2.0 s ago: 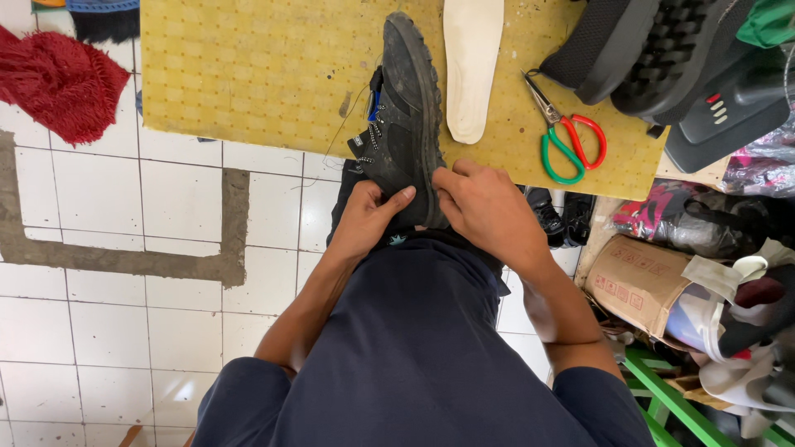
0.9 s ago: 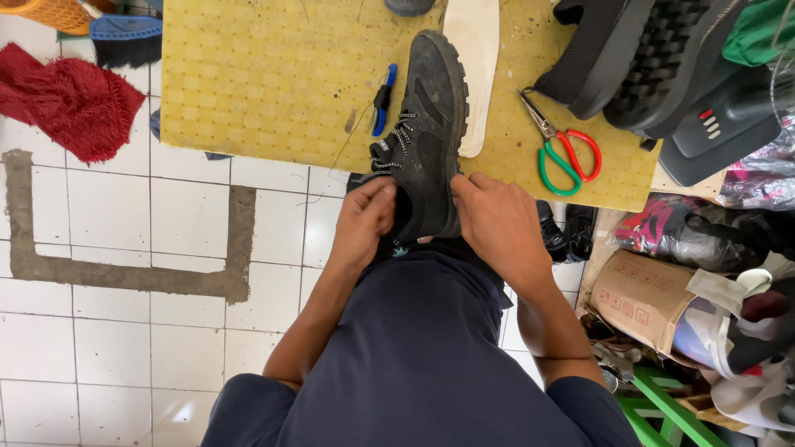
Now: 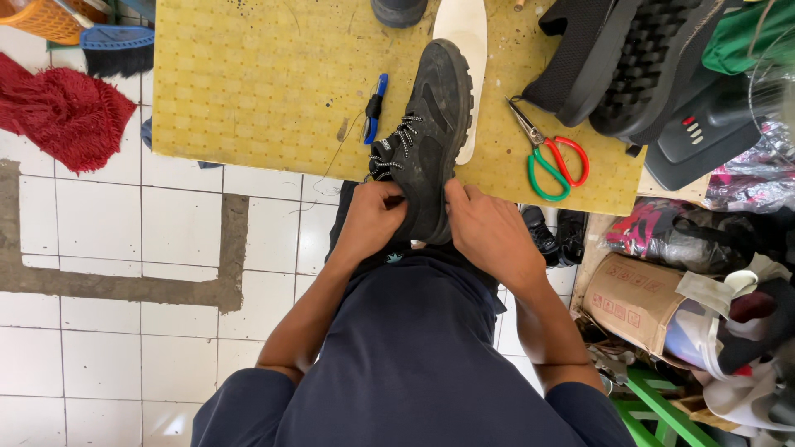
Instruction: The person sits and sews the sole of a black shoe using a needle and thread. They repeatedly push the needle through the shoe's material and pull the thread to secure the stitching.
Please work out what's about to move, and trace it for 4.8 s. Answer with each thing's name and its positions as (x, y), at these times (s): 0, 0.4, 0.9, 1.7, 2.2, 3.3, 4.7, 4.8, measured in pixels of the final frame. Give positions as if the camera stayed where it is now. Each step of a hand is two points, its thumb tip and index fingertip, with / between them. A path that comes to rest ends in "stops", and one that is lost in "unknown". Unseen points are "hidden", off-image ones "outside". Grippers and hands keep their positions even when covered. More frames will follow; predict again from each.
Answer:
stitching awl needle: hidden hidden (467, 194) (472, 208) (476, 220) (498, 225) hidden hidden
left hand: (409, 194)/(412, 209) (413, 199)/(410, 214) (413, 194)/(407, 208) (414, 191)/(399, 218) (416, 192)/(396, 217) (419, 193)/(400, 217) (427, 195)/(406, 218) (420, 189)/(403, 215)
right hand: (458, 212)/(457, 210) (453, 208)/(457, 206) (475, 195)/(477, 191) (482, 197)/(476, 205) (464, 261)/(456, 204) (485, 229)/(492, 206) (464, 194)/(465, 194) (462, 200)/(466, 204)

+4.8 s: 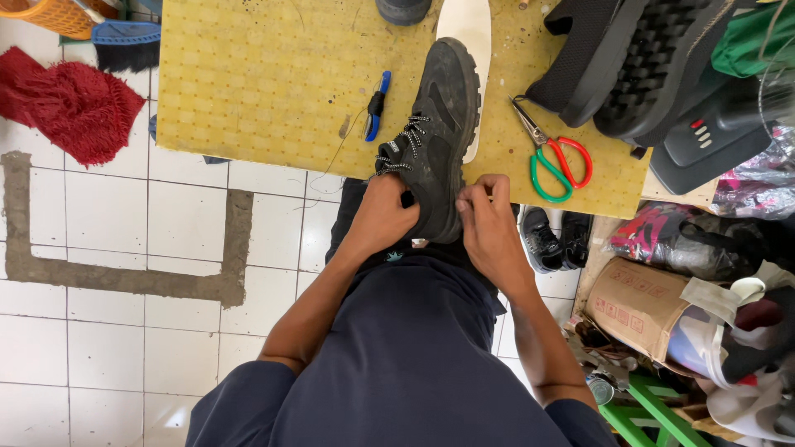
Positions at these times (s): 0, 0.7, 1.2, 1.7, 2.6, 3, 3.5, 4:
black lace-up shoe: (439, 140) (424, 144) (419, 143) (415, 142) (413, 142) (415, 143) (414, 149) (414, 177)
dark sewing thread: (339, 150) (342, 151) (340, 149) (338, 150) (337, 150) (338, 152) (341, 155) (339, 190)
left hand: (420, 188)/(402, 214) (402, 198)/(405, 190) (395, 176)/(404, 165) (400, 192)/(412, 183) (404, 205)/(408, 168) (403, 191)/(416, 172) (307, 191)/(325, 201) (412, 261)/(408, 254)
right hand: (462, 199)/(466, 204) (564, 362)/(566, 365) (460, 227)/(454, 216) (432, 233)/(454, 192) (431, 229)/(447, 217) (431, 232)/(457, 212) (426, 233)/(454, 201) (433, 244)/(453, 211)

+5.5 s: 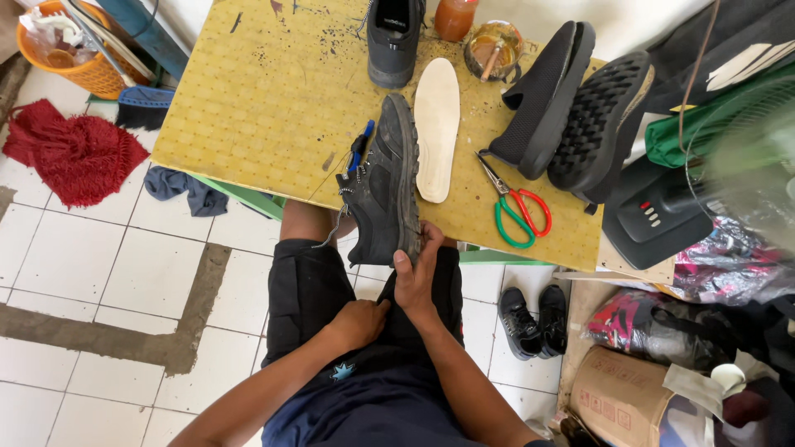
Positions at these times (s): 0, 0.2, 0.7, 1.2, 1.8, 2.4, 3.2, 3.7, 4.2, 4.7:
stitching awl needle: hidden hidden hidden hidden hidden hidden (422, 236) (423, 240) (421, 239) (406, 230)
left hand: (380, 319)/(383, 309) (381, 309)/(385, 299) (407, 302)/(409, 293) (417, 304)/(416, 297) (415, 295)/(411, 291) (380, 264)/(366, 237) (392, 234)/(392, 230) (387, 238)/(389, 232) (389, 235)/(391, 228) (386, 232)/(387, 237)
right hand: (399, 249)/(419, 222) (399, 247)/(422, 220) (403, 246)/(421, 222) (401, 242)/(425, 218) (397, 242)/(422, 221) (393, 248)/(417, 226) (428, 244)/(416, 227) (411, 233)/(405, 229) (411, 231)/(403, 230) (404, 229)/(407, 231)

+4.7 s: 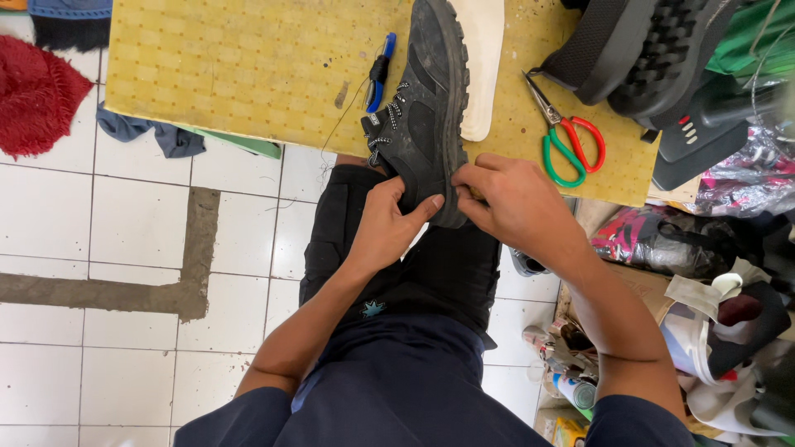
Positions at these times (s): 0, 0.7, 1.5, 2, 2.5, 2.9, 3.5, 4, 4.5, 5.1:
black lace-up shoe: (426, 114) (429, 115) (436, 126) (437, 118) (442, 115) (441, 114) (443, 120) stops
stitching awl needle: (465, 190) hidden hidden hidden hidden hidden hidden hidden hidden (555, 170)
dark sewing thread: (334, 129) (334, 129) (334, 129) (342, 116) (344, 115) (347, 112) (349, 118) (342, 120) (342, 121) (350, 117)
left hand: (439, 193)/(437, 197) (442, 194)/(415, 225) (407, 171)/(414, 165) (418, 187)/(423, 207) (423, 187)/(439, 197) (425, 194)/(430, 202) (394, 227)/(403, 218) (426, 194)/(431, 193) (435, 184)/(442, 191) (431, 177)/(422, 202)
right hand: (462, 188)/(465, 190) (453, 183)/(462, 187) (488, 189)/(486, 192) (492, 199)/(483, 196) (496, 194)/(486, 193) (493, 190)/(488, 193) (497, 192)/(485, 190) (500, 195)/(489, 191) (495, 191)/(492, 191) (559, 170)/(559, 166)

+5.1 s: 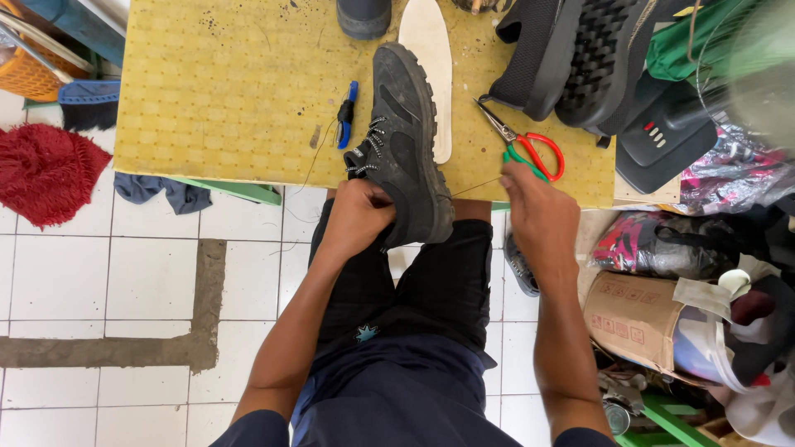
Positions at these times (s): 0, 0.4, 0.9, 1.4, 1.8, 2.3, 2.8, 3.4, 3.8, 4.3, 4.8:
black lace-up shoe: (402, 145) (398, 145) (394, 146) (396, 144) (398, 145) (404, 146) (391, 144) (395, 144) (384, 148) stops
stitching awl needle: (501, 179) (489, 197) (473, 220) hidden hidden hidden (446, 244) hidden hidden hidden hidden
left hand: (396, 199)/(389, 221) (377, 197)/(373, 220) (369, 194)/(370, 213) (377, 196)/(379, 198) (369, 196)/(373, 196) (372, 202)/(367, 207) (363, 207)/(367, 225) (276, 213)/(289, 218) (362, 222)/(378, 213) (394, 218)/(399, 197) (354, 196)/(360, 203)
right hand: (504, 178)/(504, 174) (474, 199)/(467, 217) (452, 214)/(451, 213) (440, 192)/(437, 195) (481, 252)/(466, 264) (535, 419)/(546, 413) (433, 250)/(444, 214) (419, 231)/(444, 218) (410, 241)/(430, 231) (410, 235)/(431, 240) (409, 232)/(433, 241)

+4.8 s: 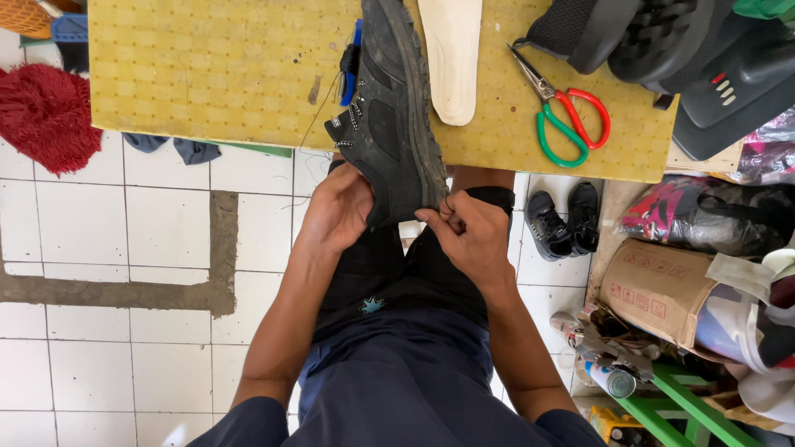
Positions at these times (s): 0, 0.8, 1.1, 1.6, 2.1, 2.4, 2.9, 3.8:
stitching awl needle: hidden hidden hidden hidden (457, 208) (456, 206) (452, 200) (436, 193)
left hand: (358, 164)/(364, 173) (392, 183)/(397, 161) (397, 176)/(415, 167) (402, 198)/(407, 184) (399, 195)/(404, 186) (399, 194)/(406, 188) (408, 189)/(415, 185) (378, 188)/(389, 197)
right hand: (419, 210)/(446, 221) (421, 205)/(443, 218) (424, 205)/(442, 211) (556, 185)/(555, 157) (442, 197)/(433, 193) (441, 196)/(436, 194) (439, 190)/(433, 192) (434, 186)/(435, 190)

